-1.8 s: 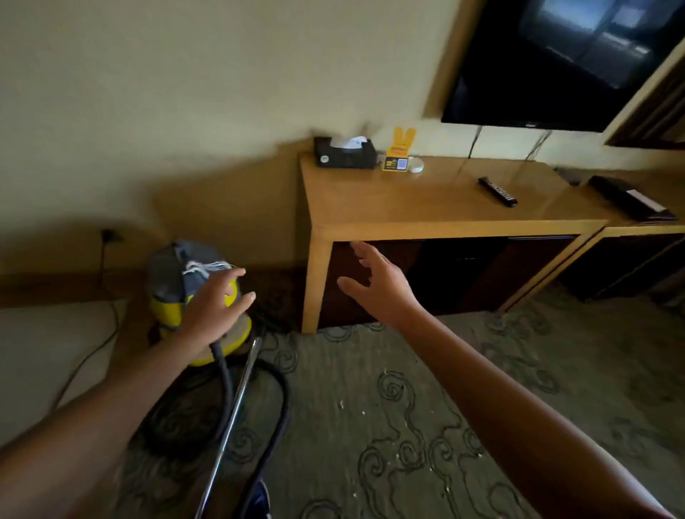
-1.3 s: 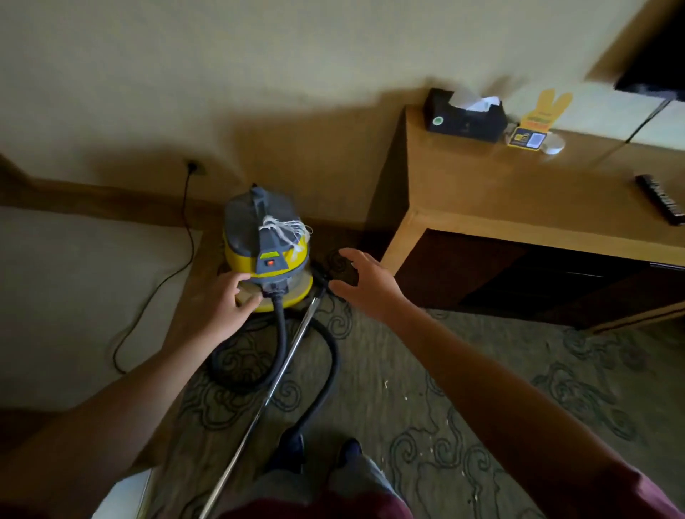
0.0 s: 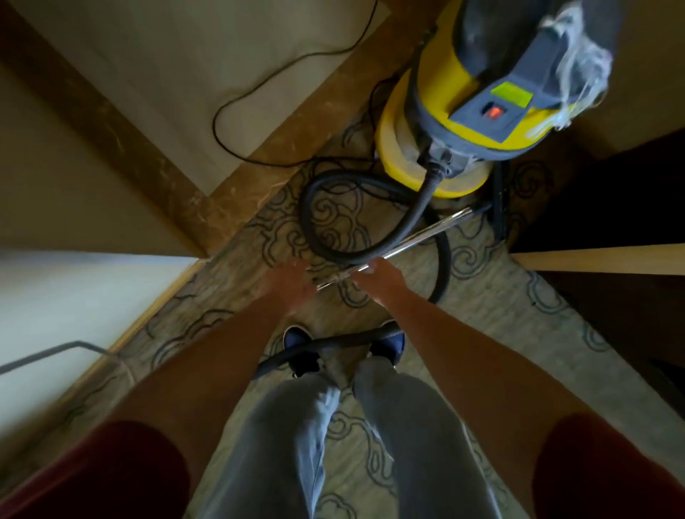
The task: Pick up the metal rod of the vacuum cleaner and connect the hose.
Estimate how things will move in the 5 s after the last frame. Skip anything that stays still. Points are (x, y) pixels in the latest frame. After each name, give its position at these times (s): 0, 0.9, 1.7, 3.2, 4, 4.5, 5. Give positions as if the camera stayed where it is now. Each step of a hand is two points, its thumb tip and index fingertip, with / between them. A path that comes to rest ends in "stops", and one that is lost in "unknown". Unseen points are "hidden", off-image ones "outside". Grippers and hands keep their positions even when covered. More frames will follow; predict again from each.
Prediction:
metal vacuum wand with black floor head and hose: (326, 284) (342, 278) (353, 285) hidden hidden hidden hidden
left hand: (312, 284)/(303, 265) (333, 289)/(330, 280) (340, 309)/(328, 292) unknown
right hand: (349, 276)/(367, 267) (351, 266)/(353, 273) (375, 261)/(382, 269) unknown

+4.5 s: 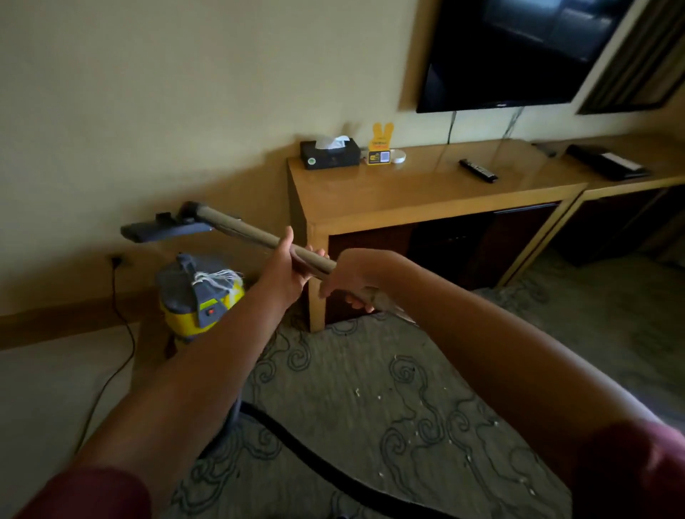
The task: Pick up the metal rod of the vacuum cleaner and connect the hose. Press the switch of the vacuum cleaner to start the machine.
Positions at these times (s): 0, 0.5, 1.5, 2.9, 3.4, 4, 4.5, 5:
metal vacuum wand with black floor head and hose: (348, 280) (399, 434) (393, 463) (302, 375) (312, 379) (365, 445) (413, 501) (392, 463)
yellow and grey vacuum canister: (201, 302) (201, 302) (201, 302) hidden (218, 297) (259, 331) (288, 347) (295, 337)
left hand: (294, 228)/(304, 246) (373, 316)/(369, 333) (261, 344)/(246, 350) unknown
right hand: (326, 295)/(344, 285) (364, 408)/(377, 414) (374, 457)/(379, 463) (294, 375)/(297, 380) (302, 383)/(303, 389) (358, 454)/(356, 461) (404, 512)/outside (382, 471)/(383, 481)

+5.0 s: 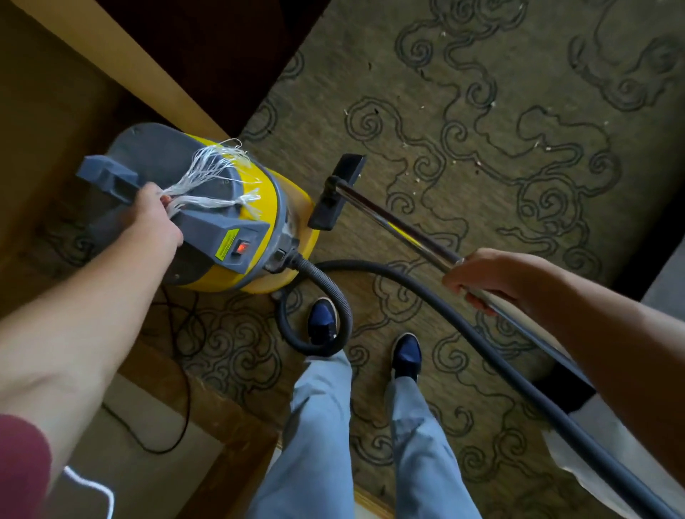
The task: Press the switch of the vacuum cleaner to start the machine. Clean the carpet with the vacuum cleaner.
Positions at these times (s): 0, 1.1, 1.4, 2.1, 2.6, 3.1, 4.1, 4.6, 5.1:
metal vacuum wand with black floor head and hose: (462, 272) (434, 271) (451, 295) (424, 296) (445, 301) (559, 318) outside outside outside
yellow and grey vacuum canister: (198, 212) (199, 203) (208, 194) stops
left hand: (159, 190)/(162, 201) (196, 213)/(159, 192) (244, 255)/(216, 207) (233, 252)/(211, 217) (243, 243)/(213, 215) (448, 239)/(420, 241) outside outside outside
right hand: (456, 291)/(462, 299) (428, 295)/(432, 299) (443, 314)/(447, 321) (419, 316)/(420, 319) (437, 320)/(437, 326) (539, 337)/(543, 347) outside outside outside

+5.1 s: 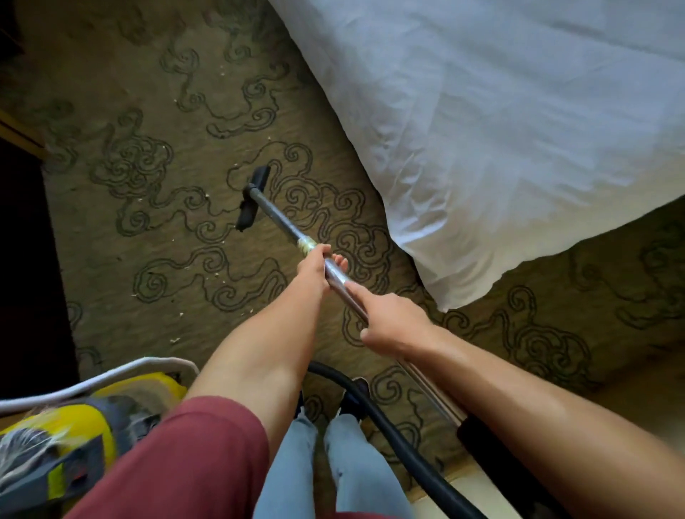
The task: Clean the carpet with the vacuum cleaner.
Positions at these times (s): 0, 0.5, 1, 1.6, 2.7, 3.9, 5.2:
metal vacuum wand with black floor head and hose: (307, 246) (315, 241) (310, 209) (295, 180) (289, 187) (230, 75) (258, 101)
left hand: (333, 250)/(334, 257) (344, 261)/(342, 262) (337, 230)/(336, 230) (321, 203)/(321, 207) (313, 229)/(311, 226) (262, 115)/(260, 118) (298, 143)/(292, 140)
right hand: (366, 330)/(343, 275) (371, 331)/(368, 290) (363, 283)/(363, 270) (329, 237)/(338, 230) (314, 274)/(325, 274) (260, 131)/(272, 131) (306, 173)/(325, 163)

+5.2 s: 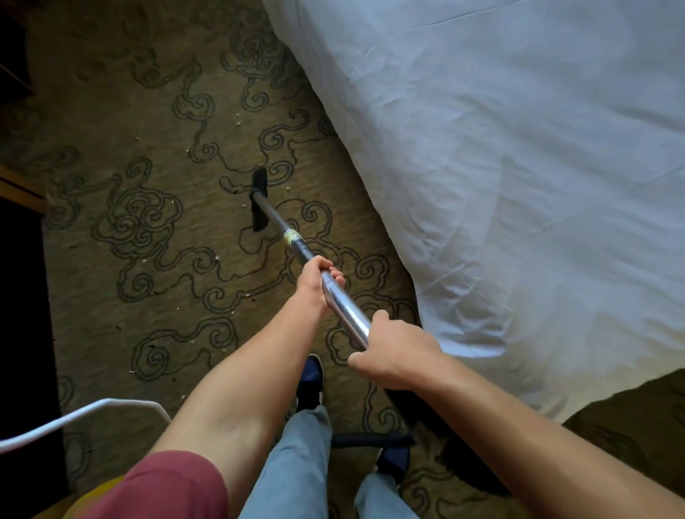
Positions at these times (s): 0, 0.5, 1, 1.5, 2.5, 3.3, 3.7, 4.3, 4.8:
metal vacuum wand with black floor head and hose: (292, 238) (317, 237) (305, 231) (281, 242) (218, 173) (197, 106) (201, 56) outside outside
left hand: (334, 269)/(327, 270) (351, 276)/(349, 273) (339, 267)/(341, 272) (320, 283)/(319, 282) (254, 216)/(254, 217) (232, 146)/(228, 157) (234, 97)/(230, 110) (204, 42)/(200, 55) outside/(175, 15)
right hand: (355, 357)/(379, 337) (367, 365)/(385, 344) (337, 343)/(347, 343) (320, 363)/(321, 358) (221, 255)/(223, 253) (204, 161)/(207, 159) (216, 99)/(219, 98) (181, 28)/(187, 30) outside

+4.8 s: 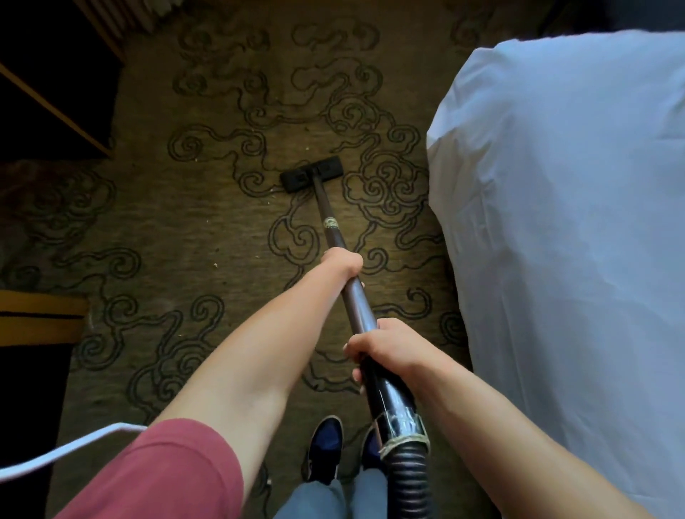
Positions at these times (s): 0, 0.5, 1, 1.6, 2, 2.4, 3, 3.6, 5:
metal vacuum wand with black floor head and hose: (331, 225) (331, 127) (287, 68) (254, 23) (261, 64) (302, 126) (326, 139) (271, 72) (200, 83)
left hand: (352, 267)/(338, 267) (353, 176)/(340, 182) (309, 123)/(294, 131) (284, 80)/(278, 91) (293, 117)/(283, 131) (337, 179)/(328, 191) (364, 184)/(361, 185) (331, 132)/(327, 133) (245, 127)/(245, 140)
right hand: (347, 355)/(356, 347) (357, 218)/(362, 213) (293, 137)/(296, 138) (267, 92)/(270, 87) (295, 135)/(303, 145) (373, 210)/(374, 218) (424, 218)/(423, 220) (361, 88)/(365, 111) (250, 129)/(256, 133)

